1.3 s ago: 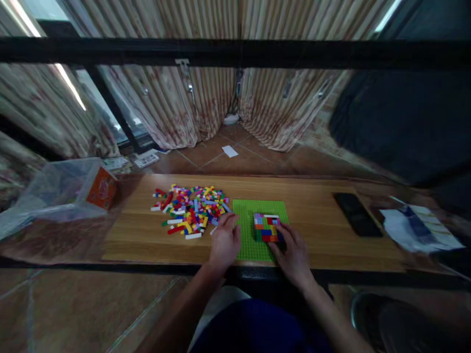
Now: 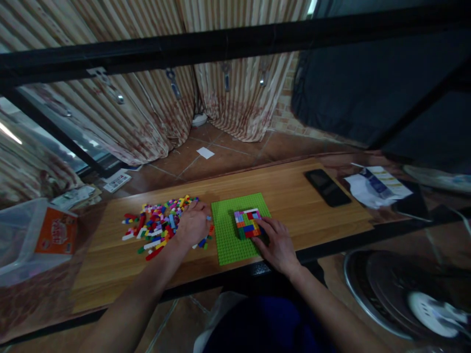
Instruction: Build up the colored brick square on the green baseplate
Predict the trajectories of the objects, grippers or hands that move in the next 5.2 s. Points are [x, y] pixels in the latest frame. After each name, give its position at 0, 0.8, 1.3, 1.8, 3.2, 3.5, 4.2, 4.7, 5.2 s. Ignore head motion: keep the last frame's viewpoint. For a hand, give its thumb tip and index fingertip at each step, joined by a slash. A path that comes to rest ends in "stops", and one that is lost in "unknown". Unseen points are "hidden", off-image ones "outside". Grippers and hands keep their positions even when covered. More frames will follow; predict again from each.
lavender brick: hidden [227, 227] [236, 217] stops
left hand: [206, 220]/[210, 216] [233, 226]/[230, 224] [241, 221]/[236, 219] [243, 221]/[236, 220] [237, 214]/[236, 224] [239, 216]/[239, 223] [223, 225]/[226, 232] [171, 267]/[174, 262] [174, 264]/[177, 261]
right hand: [255, 238]/[255, 220] [255, 237]/[255, 220] [255, 237]/[255, 220] [256, 238]/[255, 220] [256, 237]/[256, 221] [256, 237]/[256, 221] [260, 236]/[260, 222] [189, 242]/[180, 236] [171, 234]/[168, 234]

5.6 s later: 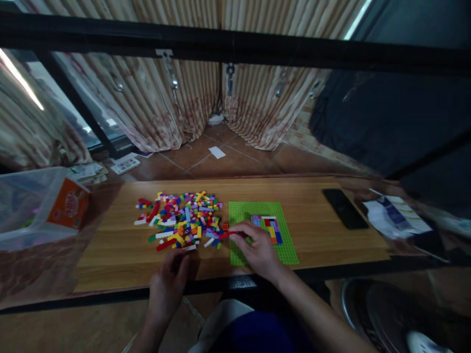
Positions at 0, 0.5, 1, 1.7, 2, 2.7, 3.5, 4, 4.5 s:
long red brick: [227, 233] [268, 215] [264, 215] stops
yellow brick: hidden hidden hidden hidden hidden hidden hidden [196, 240] [251, 274]
left hand: [187, 257]/[187, 253] [223, 236]/[219, 231] [258, 211]/[259, 217] [256, 213]/[260, 218] [257, 214]/[260, 219] [212, 247]/[215, 244] [202, 239]/[198, 232] [201, 240]/[203, 232] [252, 278]/[254, 275]
right hand: [232, 235]/[227, 234] [276, 215]/[270, 214] [271, 214]/[267, 216] [269, 215]/[265, 217] [270, 216]/[265, 213] [296, 226]/[291, 224] [295, 229]/[292, 226] [297, 226]/[293, 224] [255, 272]/[247, 268]

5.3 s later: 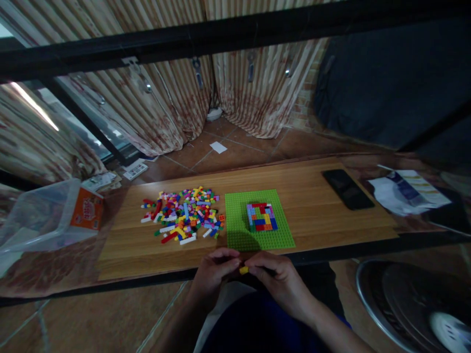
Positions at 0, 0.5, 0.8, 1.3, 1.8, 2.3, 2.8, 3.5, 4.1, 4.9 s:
yellow brick: [244, 270] [266, 245] [273, 236] [261, 207] [257, 207] stops
orange square brick: [222, 218] [222, 218] [222, 218] [222, 218] [222, 218] [222, 218] [222, 218] [222, 218] [220, 218] [261, 214]
left hand: [242, 261]/[239, 256] [204, 224]/[211, 224] [213, 221]/[217, 216] [241, 208]/[245, 201] [250, 205]/[254, 201] [252, 205]/[256, 204] [251, 206]/[256, 205] [204, 242]/[207, 236] [205, 244]/[210, 238] [207, 242]/[211, 237]
right hand: [249, 268]/[242, 269] [271, 247]/[266, 242] [280, 239]/[275, 235] [265, 207]/[262, 206] [261, 208]/[258, 205] [262, 203]/[260, 201] [260, 204]/[258, 203] [258, 217]/[254, 215] [221, 219]/[219, 223] [265, 215]/[257, 214]

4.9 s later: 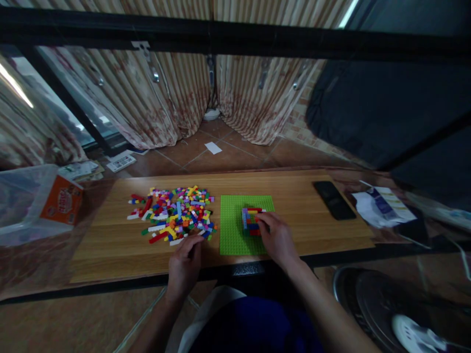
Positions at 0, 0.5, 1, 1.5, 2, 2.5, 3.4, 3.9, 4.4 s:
orange square brick: [257, 219] [247, 213] [250, 214] [249, 215] [249, 215] hidden hidden hidden [251, 218]
left hand: [200, 245]/[204, 239] [200, 245]/[206, 240] [200, 245]/[205, 241] [200, 245]/[206, 241] [200, 245]/[206, 241] [200, 245]/[206, 241] [201, 245]/[207, 243] [192, 261]/[198, 256] [189, 256]/[195, 250]
right hand: [261, 220]/[253, 218] [249, 215]/[244, 213] [254, 217]/[249, 216] [251, 217]/[247, 216] [250, 217]/[244, 217] [249, 207]/[252, 199] [247, 209]/[245, 210] [242, 234]/[236, 232] [199, 240]/[196, 236]

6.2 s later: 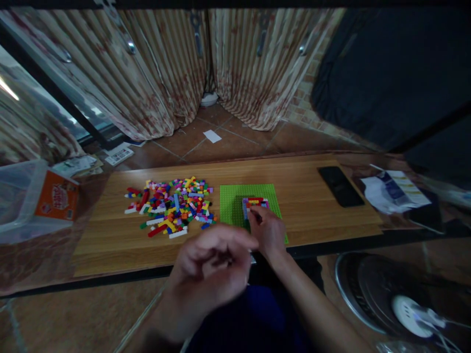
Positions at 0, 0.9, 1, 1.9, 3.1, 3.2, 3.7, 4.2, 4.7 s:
right hand: [252, 212]/[248, 210] [250, 220]/[249, 214] [250, 218]/[248, 212] [254, 215]/[253, 215] [258, 215]/[247, 211] [259, 215]/[248, 209] [271, 200]/[264, 196] [264, 199]/[257, 194] [284, 210]/[278, 205]

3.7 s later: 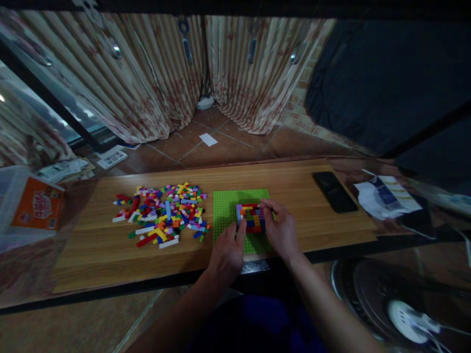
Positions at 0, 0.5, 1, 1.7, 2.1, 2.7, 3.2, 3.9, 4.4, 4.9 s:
small purple brick: hidden hidden hidden hidden hidden hidden hidden [183, 240] [240, 252] [265, 209]
left hand: [235, 242]/[246, 220] [235, 244]/[245, 220] [226, 265]/[231, 239] [157, 270]/[158, 251] [162, 255]/[159, 239] [168, 251]/[167, 235] [148, 227]/[148, 216] [180, 238]/[183, 237] [238, 251]/[234, 246] [225, 252]/[225, 248]
right hand: [265, 208]/[258, 203] [258, 206]/[252, 200] [279, 217]/[273, 211] [206, 241]/[198, 237] [185, 227]/[180, 228] [188, 223]/[182, 222] [198, 226]/[192, 225] [210, 254]/[200, 242] [242, 257]/[235, 249] [266, 212]/[261, 209]

